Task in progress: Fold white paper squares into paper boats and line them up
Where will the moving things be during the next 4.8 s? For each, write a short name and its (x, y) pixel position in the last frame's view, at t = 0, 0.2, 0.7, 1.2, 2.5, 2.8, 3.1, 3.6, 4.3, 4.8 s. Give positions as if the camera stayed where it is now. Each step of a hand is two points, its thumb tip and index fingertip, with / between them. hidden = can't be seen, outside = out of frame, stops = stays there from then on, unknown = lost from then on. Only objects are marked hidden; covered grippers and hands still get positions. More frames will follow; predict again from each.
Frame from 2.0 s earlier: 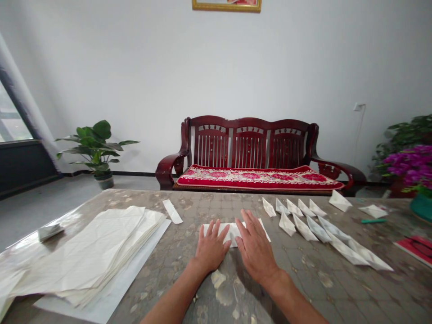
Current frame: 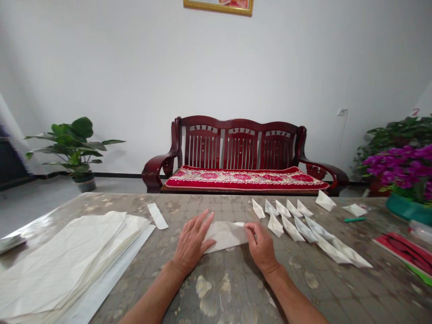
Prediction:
white paper sheet: (224, 236) (217, 243) (216, 251) (224, 243) (227, 226) (226, 223) (225, 224) (226, 228) stops
left hand: (211, 235)/(212, 214) (209, 234)/(212, 222) (212, 236)/(214, 234) (203, 237)/(205, 236) (205, 235)/(202, 244) (203, 235)/(204, 230) (203, 236)/(203, 222) (203, 239)/(210, 230) (203, 240)/(213, 232) (220, 254)/(229, 241)
right hand: (248, 229)/(244, 230) (242, 237)/(236, 238) (238, 244)/(231, 244) (255, 228)/(249, 217) (246, 233)/(245, 240) (245, 231)/(244, 224) (247, 229)/(248, 218) (249, 233)/(244, 227) stops

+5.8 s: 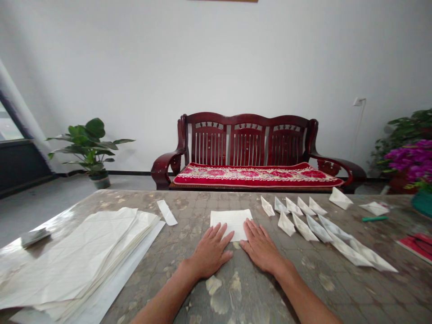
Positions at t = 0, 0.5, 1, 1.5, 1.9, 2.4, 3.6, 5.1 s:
left hand: (231, 255)/(234, 234) (222, 244)/(222, 225) (214, 236)/(220, 227) (225, 245)/(228, 238) (223, 242)/(228, 237) (223, 241)/(228, 237) (222, 240)/(228, 236) (225, 244)/(229, 236)
right hand: (240, 241)/(243, 224) (242, 241)/(245, 224) (243, 242)/(242, 227) (244, 242)/(241, 231) (243, 242)/(240, 236) (245, 241)/(241, 240) (250, 241)/(241, 239) (244, 237)/(238, 239)

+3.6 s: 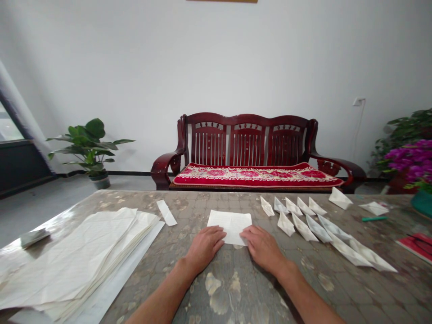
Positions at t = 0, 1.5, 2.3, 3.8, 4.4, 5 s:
left hand: (222, 240)/(227, 236) (225, 245)/(228, 236) (222, 240)/(228, 239) (225, 242)/(227, 247) stops

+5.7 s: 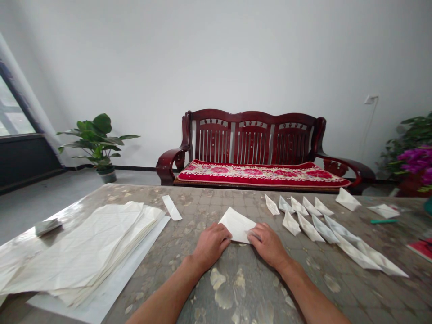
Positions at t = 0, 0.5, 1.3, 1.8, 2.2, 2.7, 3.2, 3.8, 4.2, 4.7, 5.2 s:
right hand: (250, 234)/(250, 242) (250, 234)/(248, 241) (250, 234)/(248, 239) (250, 234)/(248, 239) (250, 234)/(248, 239) (250, 234)/(248, 239) (250, 235)/(248, 239) (250, 241)/(243, 245) (254, 245)/(244, 247) (245, 237)/(249, 247) (247, 234)/(246, 229)

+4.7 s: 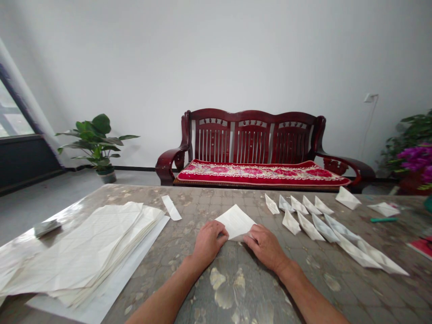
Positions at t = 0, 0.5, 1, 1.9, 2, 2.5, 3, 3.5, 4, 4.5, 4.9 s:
left hand: (224, 235)/(227, 239) (228, 238)/(228, 241) (230, 240)/(229, 243) (233, 243)/(238, 242) (233, 243)/(238, 242) (235, 244)/(236, 247) (235, 248)/(239, 243) (225, 240)/(234, 231) (216, 234)/(228, 226) (232, 241)/(234, 243) (231, 239)/(232, 243)
right hand: (245, 237)/(249, 247) (246, 234)/(245, 229) (246, 233)/(244, 222) (252, 228)/(252, 221) (251, 229)/(250, 219) (258, 226)/(252, 220) (252, 231)/(246, 231) stops

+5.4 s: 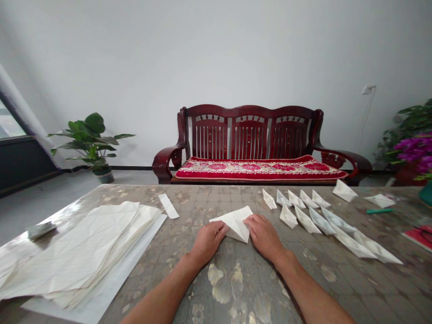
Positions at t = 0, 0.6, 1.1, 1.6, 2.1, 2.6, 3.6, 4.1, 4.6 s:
left hand: (228, 226)/(224, 239) (227, 228)/(221, 238) (226, 222)/(223, 236) (226, 224)/(224, 230) (228, 225)/(226, 228) (228, 223)/(226, 225) (230, 224)/(237, 218) stops
right hand: (250, 226)/(243, 225) (243, 235)/(243, 240) (241, 233)/(240, 238) (240, 237)/(242, 241) (241, 236)/(242, 240) (240, 235)/(243, 240) (241, 237)/(236, 231) (242, 238)/(234, 238) (242, 240)/(234, 240)

